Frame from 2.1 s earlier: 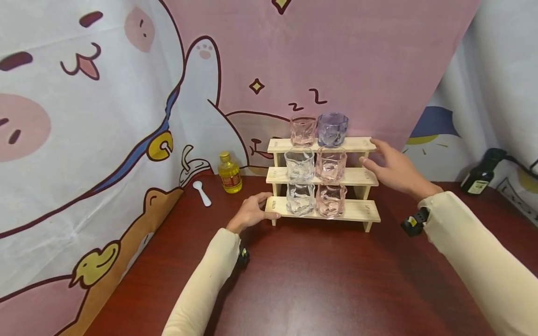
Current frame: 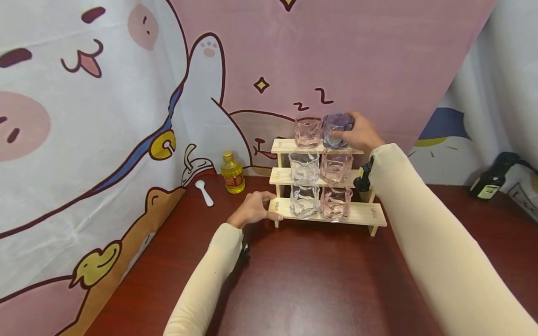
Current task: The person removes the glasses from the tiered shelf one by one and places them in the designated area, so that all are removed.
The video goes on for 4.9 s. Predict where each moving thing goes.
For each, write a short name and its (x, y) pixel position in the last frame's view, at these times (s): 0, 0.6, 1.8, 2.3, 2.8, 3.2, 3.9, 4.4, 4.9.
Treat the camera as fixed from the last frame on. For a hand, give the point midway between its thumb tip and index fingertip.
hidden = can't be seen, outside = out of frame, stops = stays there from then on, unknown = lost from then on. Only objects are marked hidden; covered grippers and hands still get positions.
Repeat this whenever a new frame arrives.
purple glass: (337, 131) (337, 131) (338, 130) (340, 123) (348, 123) (357, 128) (382, 142) (396, 151) (405, 162)
right hand: (347, 119) (348, 120) (347, 120) (349, 113) (357, 110) (365, 114) (392, 129) (404, 138) (414, 149)

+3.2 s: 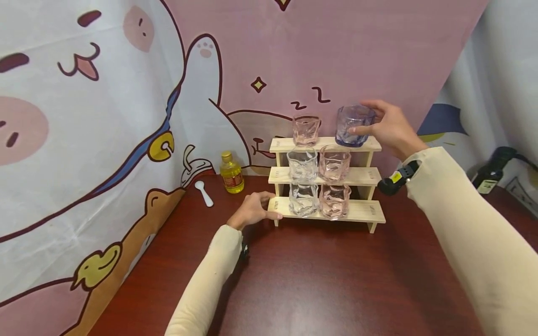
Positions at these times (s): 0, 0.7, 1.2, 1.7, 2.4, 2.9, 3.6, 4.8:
purple glass: (354, 126) (379, 139) (393, 148) (403, 159) (412, 170) (411, 182) (401, 196) (396, 197)
right hand: (362, 112) (388, 126) (401, 135) (410, 146) (419, 159) (421, 171) (409, 188) (406, 193)

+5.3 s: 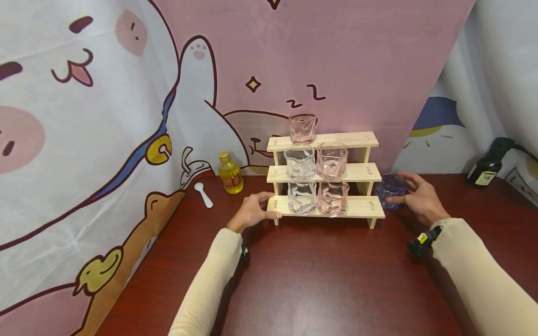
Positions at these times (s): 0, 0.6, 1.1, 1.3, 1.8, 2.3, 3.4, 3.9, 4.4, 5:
right hand: (401, 187) (411, 168) (393, 140) (387, 135) (367, 126) (348, 123) (322, 121) (323, 119) (317, 121) (315, 120)

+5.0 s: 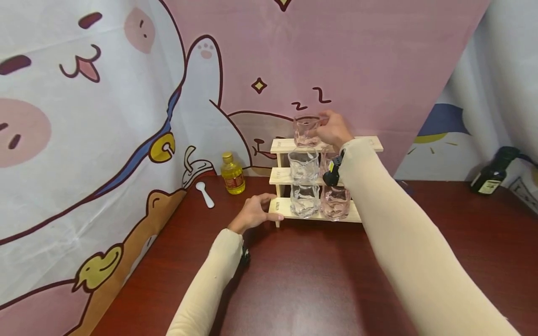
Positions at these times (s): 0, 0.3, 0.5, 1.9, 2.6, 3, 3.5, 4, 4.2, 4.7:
pink glass: (307, 132) (306, 132) (306, 131) (304, 131) (304, 131) (305, 131) (309, 131) (311, 130) (315, 123) (332, 120)
right hand: (320, 123) (319, 124) (318, 123) (312, 123) (314, 131) (315, 130) (317, 131) (319, 116) (323, 111) (340, 107)

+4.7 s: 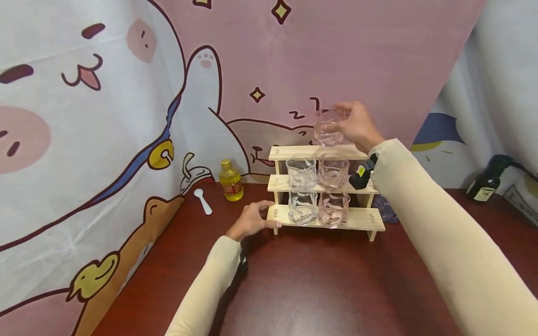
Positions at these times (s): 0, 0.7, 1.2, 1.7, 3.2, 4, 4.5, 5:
pink glass: (329, 128) (380, 140) (412, 154) (429, 167) (435, 200) (428, 206) stops
right hand: (336, 116) (382, 125) (413, 140) (432, 152) (447, 188) (439, 195) stops

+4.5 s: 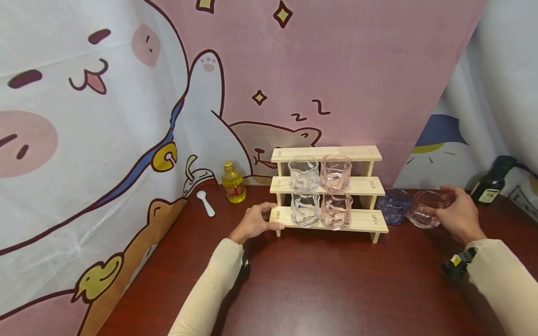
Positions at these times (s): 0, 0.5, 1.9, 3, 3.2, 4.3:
right hand: (439, 199) (438, 197) (435, 171) (358, 166) (351, 167) (344, 165)

